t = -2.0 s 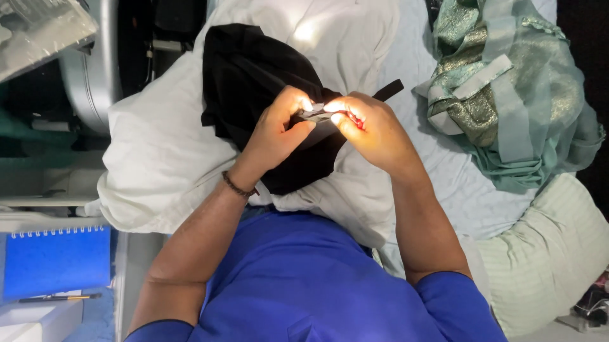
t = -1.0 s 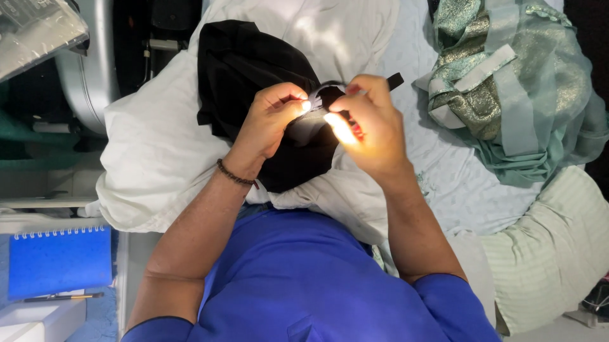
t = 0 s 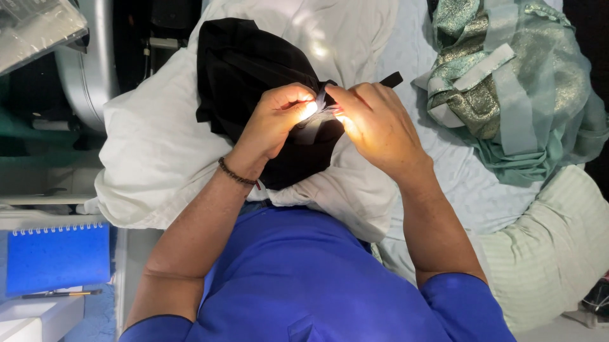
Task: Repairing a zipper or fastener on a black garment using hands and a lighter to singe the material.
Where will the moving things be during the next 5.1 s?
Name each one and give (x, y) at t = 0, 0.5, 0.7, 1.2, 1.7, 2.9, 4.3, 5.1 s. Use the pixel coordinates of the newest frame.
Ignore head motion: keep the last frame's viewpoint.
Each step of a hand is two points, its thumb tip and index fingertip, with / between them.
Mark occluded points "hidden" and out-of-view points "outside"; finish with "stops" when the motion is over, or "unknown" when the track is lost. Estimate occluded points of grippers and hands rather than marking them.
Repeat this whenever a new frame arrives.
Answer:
red-handled seam ripper: (339, 110) (335, 113) (335, 115) (336, 114) (336, 117) (331, 119) (333, 139) (331, 140)
right hand: (346, 103)/(331, 93) (349, 100)/(331, 104) (353, 99)/(332, 106) (351, 101)/(335, 105) (353, 100)/(333, 107) (341, 110)/(329, 109) (334, 117)/(333, 123) (330, 120)/(328, 125)

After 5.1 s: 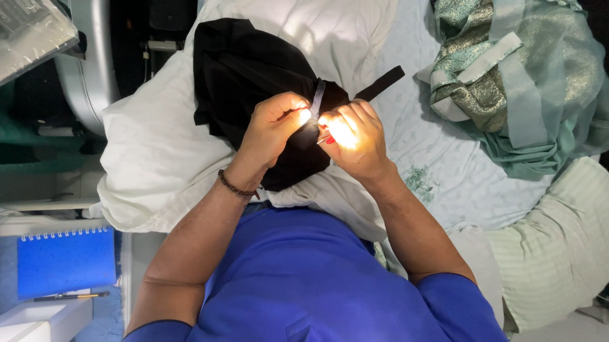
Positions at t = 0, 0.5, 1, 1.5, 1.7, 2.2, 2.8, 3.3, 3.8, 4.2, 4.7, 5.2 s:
red-handled seam ripper: (328, 139) (332, 117) (331, 118) (328, 119) (327, 119) (330, 132) (329, 139) (333, 121) (331, 120) (328, 121) (324, 124) (332, 138)
left hand: (305, 110)/(309, 114) (310, 111)/(311, 114) (313, 112)/(314, 117) (314, 111)/(314, 115) (315, 111)/(315, 113) (313, 111)/(313, 113) (316, 112)/(316, 114) stops
right hand: (327, 119)/(325, 124) (348, 106)/(328, 94) (348, 105)/(328, 97) (342, 103)/(323, 99) (342, 109)/(322, 102) (332, 117)/(327, 120) (331, 118)/(331, 125) (346, 107)/(329, 93) (337, 102)/(326, 95) (335, 103)/(324, 98) (332, 110)/(322, 101) (333, 118)/(329, 120)

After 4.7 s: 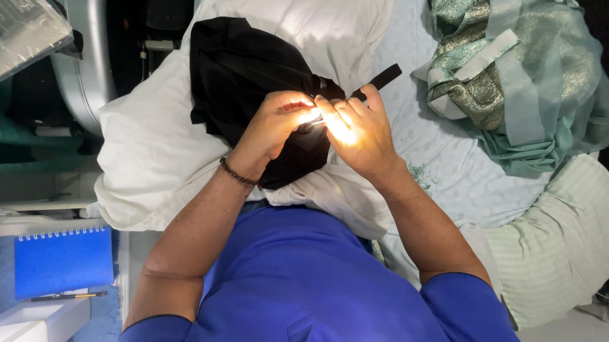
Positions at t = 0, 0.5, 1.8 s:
red-handled seam ripper: (324, 123) (331, 137) (351, 127)
right hand: (331, 108)/(321, 99) (332, 116)/(329, 119) (337, 125)/(325, 102)

